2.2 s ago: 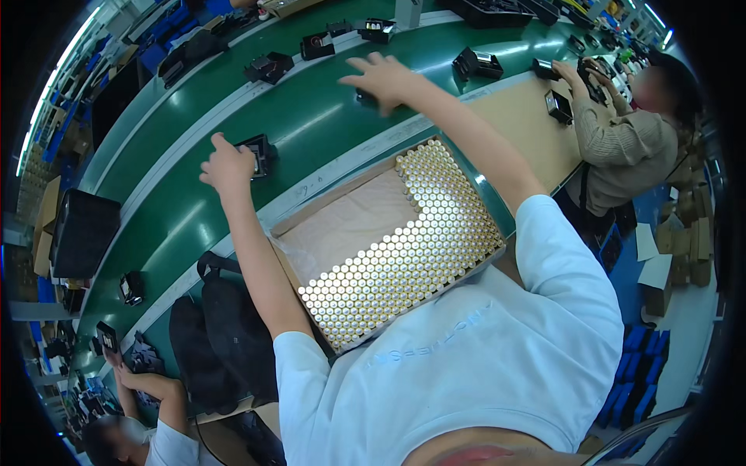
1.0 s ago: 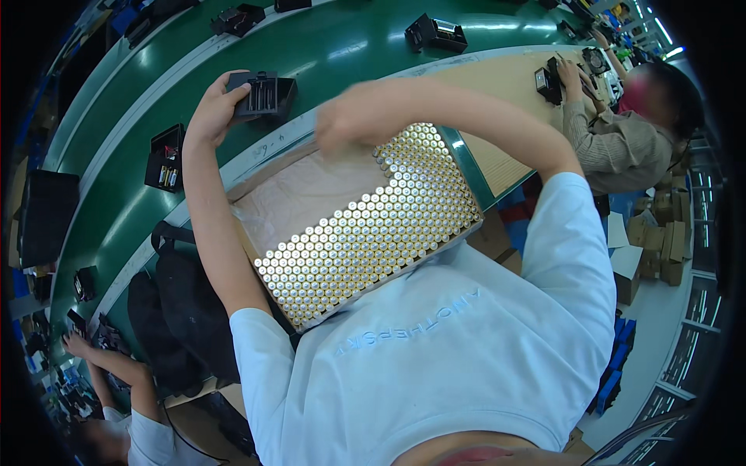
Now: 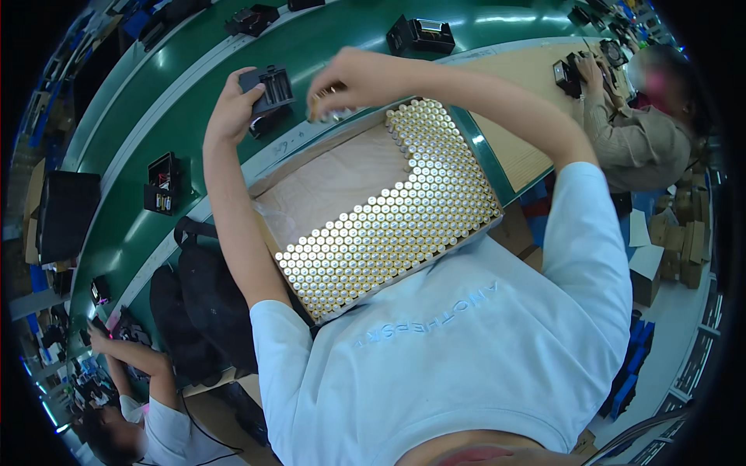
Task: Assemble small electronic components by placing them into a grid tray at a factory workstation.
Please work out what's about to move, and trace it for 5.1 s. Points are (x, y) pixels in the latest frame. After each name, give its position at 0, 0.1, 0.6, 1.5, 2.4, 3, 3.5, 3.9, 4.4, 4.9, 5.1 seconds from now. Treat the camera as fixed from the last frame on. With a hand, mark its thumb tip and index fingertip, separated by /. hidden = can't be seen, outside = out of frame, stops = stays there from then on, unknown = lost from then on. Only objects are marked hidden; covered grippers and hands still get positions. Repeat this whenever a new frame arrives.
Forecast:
black plastic battery housing: (268, 93) (262, 94) (225, 109) (209, 112) (118, 246) stops
black plastic battery housing: (421, 36) (421, 36) (421, 36) (421, 36) (318, 63) (266, 121) (263, 123) (257, 114) (250, 105) (224, 114) (225, 108)
handful of gold batteries: (329, 105) (288, 84) (244, 95) (236, 81) (203, 127) (178, 173) stops
handful of gold batteries: hidden hidden hidden hidden hidden (414, 165) (420, 167) (403, 155) (281, 81) (250, 93) (248, 92)
gold AA battery: hidden hidden hidden hidden hidden hidden hidden (400, 164) (370, 153) (370, 153) (340, 136)
left hand: (254, 83)/(252, 73) (256, 75)/(254, 69) (236, 76)/(223, 78) (256, 79)/(229, 72) (234, 97)/(220, 74) (264, 100)/(262, 96) (259, 100)/(256, 98) (259, 91)/(256, 82) (256, 77)/(255, 67) (242, 77)/(233, 76) (243, 73)/(232, 71)
right hand: (325, 116)/(324, 116) (282, 86)/(292, 88) (251, 87)/(250, 81) (238, 63)/(237, 55) (293, 86)/(284, 79) (427, 158)/(414, 164) (429, 167)/(419, 169) (408, 155)/(399, 154) (269, 79)/(280, 80) (333, 132)/(334, 129) (377, 152)/(368, 147)

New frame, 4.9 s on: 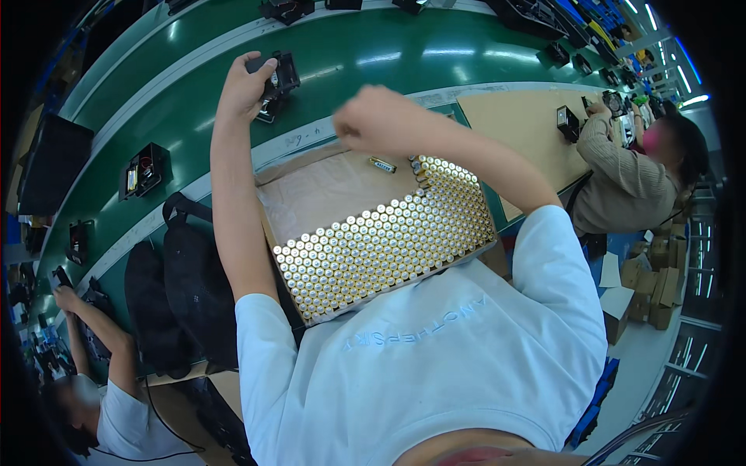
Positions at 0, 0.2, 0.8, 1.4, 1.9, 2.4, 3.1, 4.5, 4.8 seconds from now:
black plastic battery housing: (276, 82) (275, 76) (270, 78) (264, 74) (269, 72) (292, 78) (252, 99) (183, 148) (183, 148)
handful of gold batteries: (274, 79) (272, 78) (267, 74) (260, 65) (267, 71) (291, 81) hidden (179, 156) (179, 156)
gold AA battery: (382, 165) (358, 143) (276, 74) (267, 65) (275, 70) hidden hidden hidden hidden
gold AA battery: hidden hidden hidden hidden (407, 139) (309, 72) hidden hidden hidden
left hand: (272, 60)/(261, 58) (274, 56)/(261, 52) (264, 52)/(253, 54) (273, 64)/(246, 51) (275, 65)/(252, 51) (292, 80)/(281, 56) (253, 81)/(239, 64) (384, 168)/(385, 165) (351, 156)/(355, 151)
right hand: (353, 134)/(354, 132) (387, 163)/(379, 157) (291, 76)/(284, 63) (397, 117)/(408, 109) (413, 127)/(422, 120) (315, 59)/(316, 58) (384, 125)/(373, 122) (454, 109)/(440, 94) (424, 132)/(404, 129)

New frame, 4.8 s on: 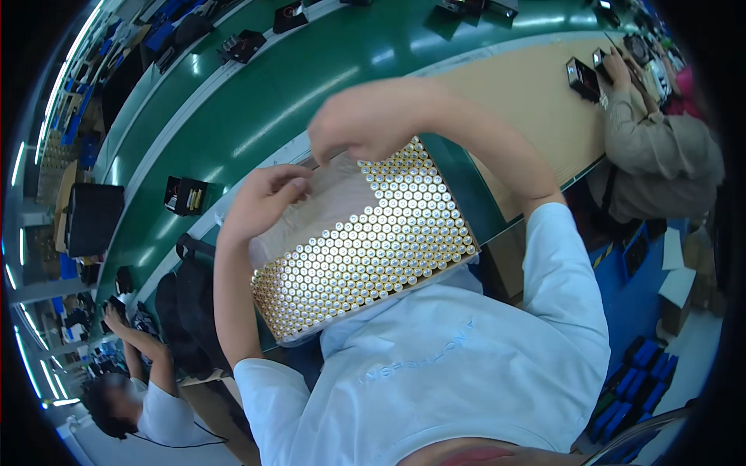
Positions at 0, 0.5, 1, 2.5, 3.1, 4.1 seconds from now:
black plastic battery housing: (460, 7) (460, 7) (460, 7) (356, 35) (307, 70) (272, 102)
handful of gold batteries: hidden (374, 164) (378, 160) (351, 5) (306, 73) (270, 94)
left hand: (299, 186)/(309, 177) (283, 187)/(294, 180) (289, 192)/(300, 186) (342, 48)/(334, 38) (283, 57)/(286, 60) (264, 85)/(257, 85)
right hand: (354, 144)/(332, 148) (384, 149)/(377, 155) (383, 155)/(378, 149) (348, 1)/(350, 3) (300, 68)/(314, 71) (279, 86)/(278, 76)

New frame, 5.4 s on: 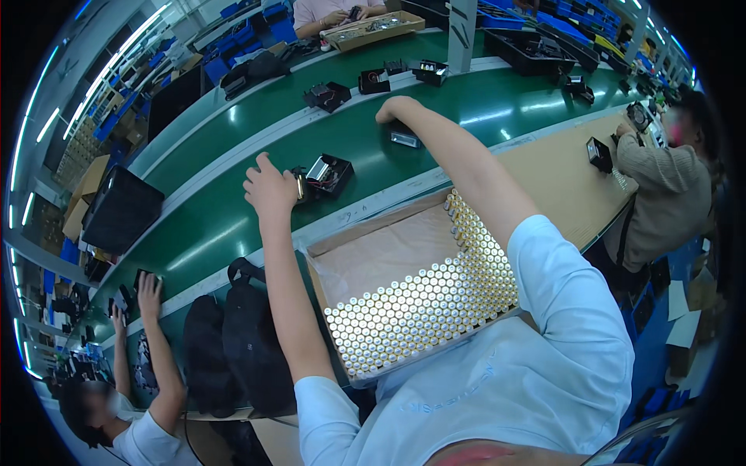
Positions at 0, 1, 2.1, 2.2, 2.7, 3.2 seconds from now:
black plastic battery housing: (321, 177) (172, 276) stops
black plastic battery housing: (403, 132) (344, 160) (355, 171) (354, 170) (351, 169) (340, 166)
handful of gold batteries: hidden hidden (465, 234) (466, 233) (469, 224) (397, 159)
left hand: (283, 175)/(262, 160) (324, 151)/(319, 144) (338, 163)/(337, 147) (337, 164)/(337, 148) (337, 166)/(335, 151) (338, 169)/(328, 145)
right hand: (384, 121)/(394, 121) (346, 154)/(332, 137) (474, 228)/(460, 237) (473, 230)/(459, 238) (474, 225)/(460, 236) (396, 162)/(391, 160)

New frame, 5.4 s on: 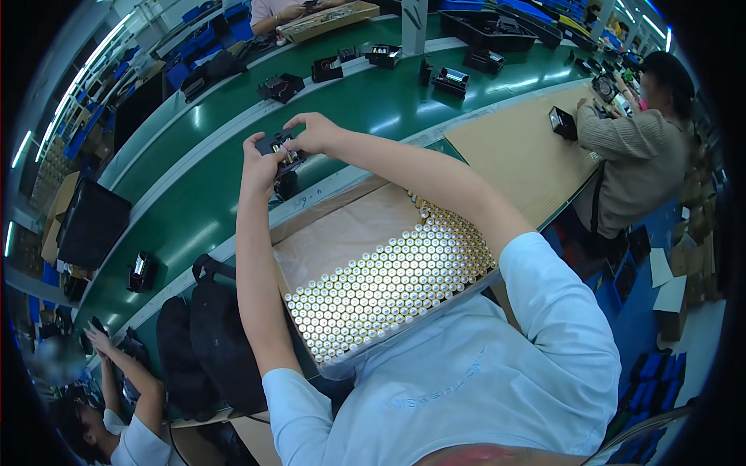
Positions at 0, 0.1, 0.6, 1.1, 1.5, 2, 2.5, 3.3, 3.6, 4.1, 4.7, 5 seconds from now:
black plastic battery housing: (281, 155) (282, 152) (263, 154) (226, 210) stops
black plastic battery housing: (449, 79) (449, 79) (435, 79) (319, 123) (294, 165) (288, 173) (278, 173) (269, 177) (268, 181) (262, 178) stops
handful of gold batteries: hidden hidden hidden hidden hidden (428, 207) (309, 140) (301, 145) (296, 144) (289, 143) hidden hidden
left hand: (284, 150)/(263, 137) (282, 151)/(262, 138) (258, 159)/(236, 138) (294, 156)/(275, 137) (294, 158)/(285, 144) (292, 156)/(283, 142) (289, 135)/(285, 132) (283, 135)/(280, 134) (285, 131)/(287, 132) (278, 129)/(281, 133) (279, 131)/(282, 136) (277, 138)/(261, 135)
right hand: (285, 143)/(287, 136) (287, 144)/(288, 140) (403, 67)/(406, 59) (326, 122)/(319, 109) (370, 170)/(349, 170) (437, 209)/(427, 212) (297, 134)/(312, 140) (311, 150)/(315, 153) (301, 152)/(304, 149) (293, 150)/(296, 139) (286, 149)/(292, 140) (399, 171)/(405, 159)

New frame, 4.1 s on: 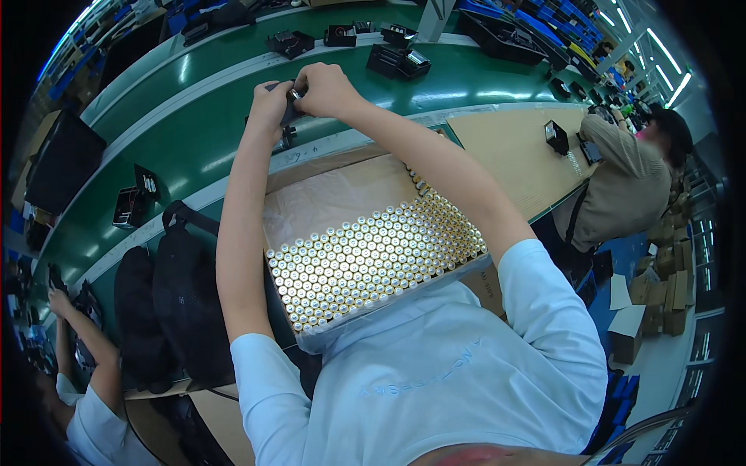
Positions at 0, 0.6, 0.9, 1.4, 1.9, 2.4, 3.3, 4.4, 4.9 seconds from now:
black plastic battery housing: (287, 105) (287, 103) (287, 103) (289, 102) (285, 102) (286, 100) (250, 107) (185, 149) (173, 166)
black plastic battery housing: (399, 61) (399, 61) (399, 61) (399, 61) (399, 61) (399, 61) (399, 61) (248, 99) (266, 120)
handful of gold batteries: hidden hidden hidden (411, 159) (410, 151) (311, 95) (260, 82) (190, 149) (167, 158)
left hand: (287, 78)/(286, 84) (287, 80)/(288, 86) (284, 86)/(265, 82) (285, 86)/(269, 82) (281, 89)/(269, 84) (278, 90)/(269, 82) (255, 95)/(235, 91) (219, 106)/(202, 100) (227, 113)/(210, 115)
right hand: (298, 101)/(303, 92) (293, 98)/(301, 91) (403, 144)/(410, 133) (410, 147)/(413, 134) (411, 143)/(415, 132) (313, 100)/(315, 90) (260, 73)/(256, 70) (278, 119)/(277, 115) (422, 157)/(404, 174)

